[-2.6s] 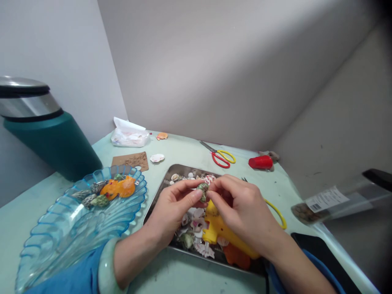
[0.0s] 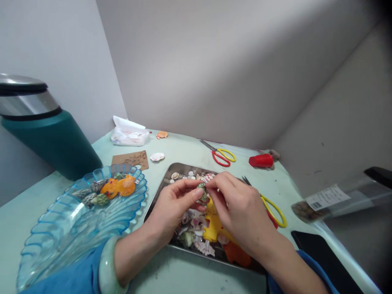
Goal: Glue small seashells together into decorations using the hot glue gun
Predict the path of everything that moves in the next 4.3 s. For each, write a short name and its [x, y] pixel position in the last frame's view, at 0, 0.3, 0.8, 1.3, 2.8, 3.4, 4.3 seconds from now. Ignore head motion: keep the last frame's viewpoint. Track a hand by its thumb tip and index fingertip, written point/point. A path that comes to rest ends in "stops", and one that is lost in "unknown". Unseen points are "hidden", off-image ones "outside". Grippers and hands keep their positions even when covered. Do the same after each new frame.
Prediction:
right hand: [213, 187]/[210, 194] [222, 182]/[216, 184] [213, 189]/[211, 193] [218, 181]/[216, 187] [209, 192]/[206, 194] [210, 187]/[207, 189] [210, 189]/[204, 193]

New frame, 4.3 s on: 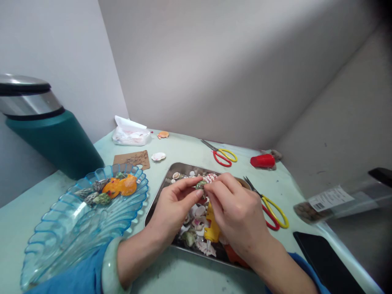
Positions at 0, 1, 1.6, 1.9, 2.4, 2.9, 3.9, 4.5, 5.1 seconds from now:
yellow hot glue gun: [213, 228] [213, 228] [213, 228] [213, 228] [218, 224] [277, 196] [253, 215] stops
right hand: [212, 189]/[206, 193] [210, 190]/[206, 194] [210, 192]/[206, 195] [217, 189]/[209, 190] [229, 237]/[224, 216] [273, 204]/[257, 215] [242, 228]/[230, 227] stops

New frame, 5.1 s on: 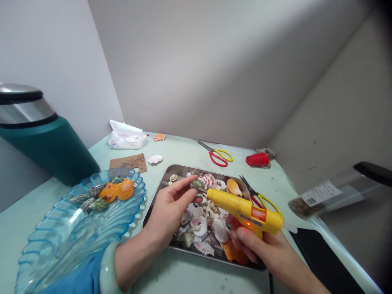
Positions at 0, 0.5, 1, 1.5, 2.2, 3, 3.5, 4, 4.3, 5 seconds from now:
yellow hot glue gun: [247, 212] [247, 213] [248, 214] [249, 215] [250, 215] [250, 215] [251, 216] [248, 216] [250, 214] [255, 212]
left hand: [199, 189]/[197, 176] [200, 190]/[199, 177] [203, 193]/[203, 179] [202, 191]/[202, 178] [198, 188]/[199, 176] [206, 193]/[206, 180] [199, 188]/[199, 177] [205, 192]/[204, 180] [206, 194]/[204, 178] [204, 191]/[202, 179]

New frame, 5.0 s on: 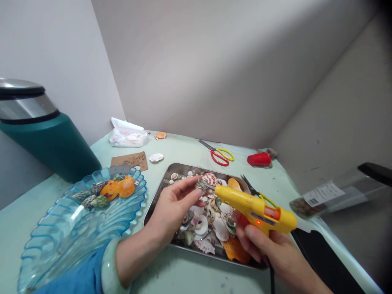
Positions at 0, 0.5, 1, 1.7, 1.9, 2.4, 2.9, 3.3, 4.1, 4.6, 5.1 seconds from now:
small green seashell decoration: [202, 186] [201, 186] [203, 188] [199, 188] [202, 188] [199, 187] [199, 187] [199, 188] [195, 181] [202, 187] [208, 187]
yellow hot glue gun: [257, 212] [254, 209] [255, 207] [254, 208] [257, 206] [255, 208] [253, 208] [253, 208] [231, 211] [222, 219] [222, 219]
left hand: [206, 189]/[204, 178] [206, 188]/[202, 180] [206, 189]/[207, 180] [198, 182]/[201, 177] [200, 185]/[204, 178] [199, 181]/[203, 178] [199, 181]/[202, 178] [200, 182]/[202, 178] [193, 181]/[194, 174] [202, 191]/[201, 181] [207, 194]/[208, 181]
right hand: [243, 223]/[234, 229] [241, 218]/[233, 224] [242, 218]/[233, 222] [241, 217]/[234, 226] [244, 216]/[237, 228] [242, 218]/[234, 228] [242, 218]/[233, 225] [242, 217]/[233, 225] [238, 221]/[230, 203] [222, 201]/[222, 199] [216, 194]/[213, 197]

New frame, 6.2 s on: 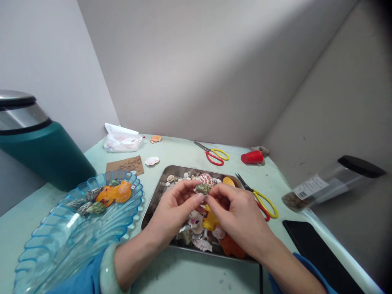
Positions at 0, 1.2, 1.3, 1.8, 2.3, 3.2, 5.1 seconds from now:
small red plastic cup: [252, 157] [251, 157] [249, 157] [241, 152] [243, 155] stops
right hand: [210, 197]/[211, 206] [254, 150]/[258, 148] [253, 150]/[256, 148] [241, 153]/[244, 149] unknown

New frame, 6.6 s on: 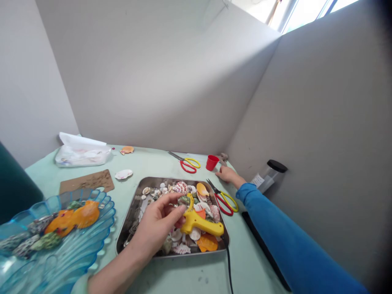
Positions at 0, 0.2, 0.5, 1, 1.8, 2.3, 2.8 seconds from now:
small green seashell decoration: [184, 200] [186, 200] [186, 201] [184, 201] [173, 194] [180, 195] [181, 197]
left hand: [189, 206]/[186, 195] [189, 206]/[186, 196] [189, 206]/[186, 196] [189, 204]/[186, 196] [180, 199]/[174, 190] [183, 199]/[182, 190] [184, 200]/[179, 195]
right hand: [218, 173]/[219, 171] [217, 177]/[218, 175] [217, 173]/[218, 171] [212, 154]/[213, 152] [191, 189]/[186, 190] [185, 201]/[185, 202] [188, 204]/[189, 212]

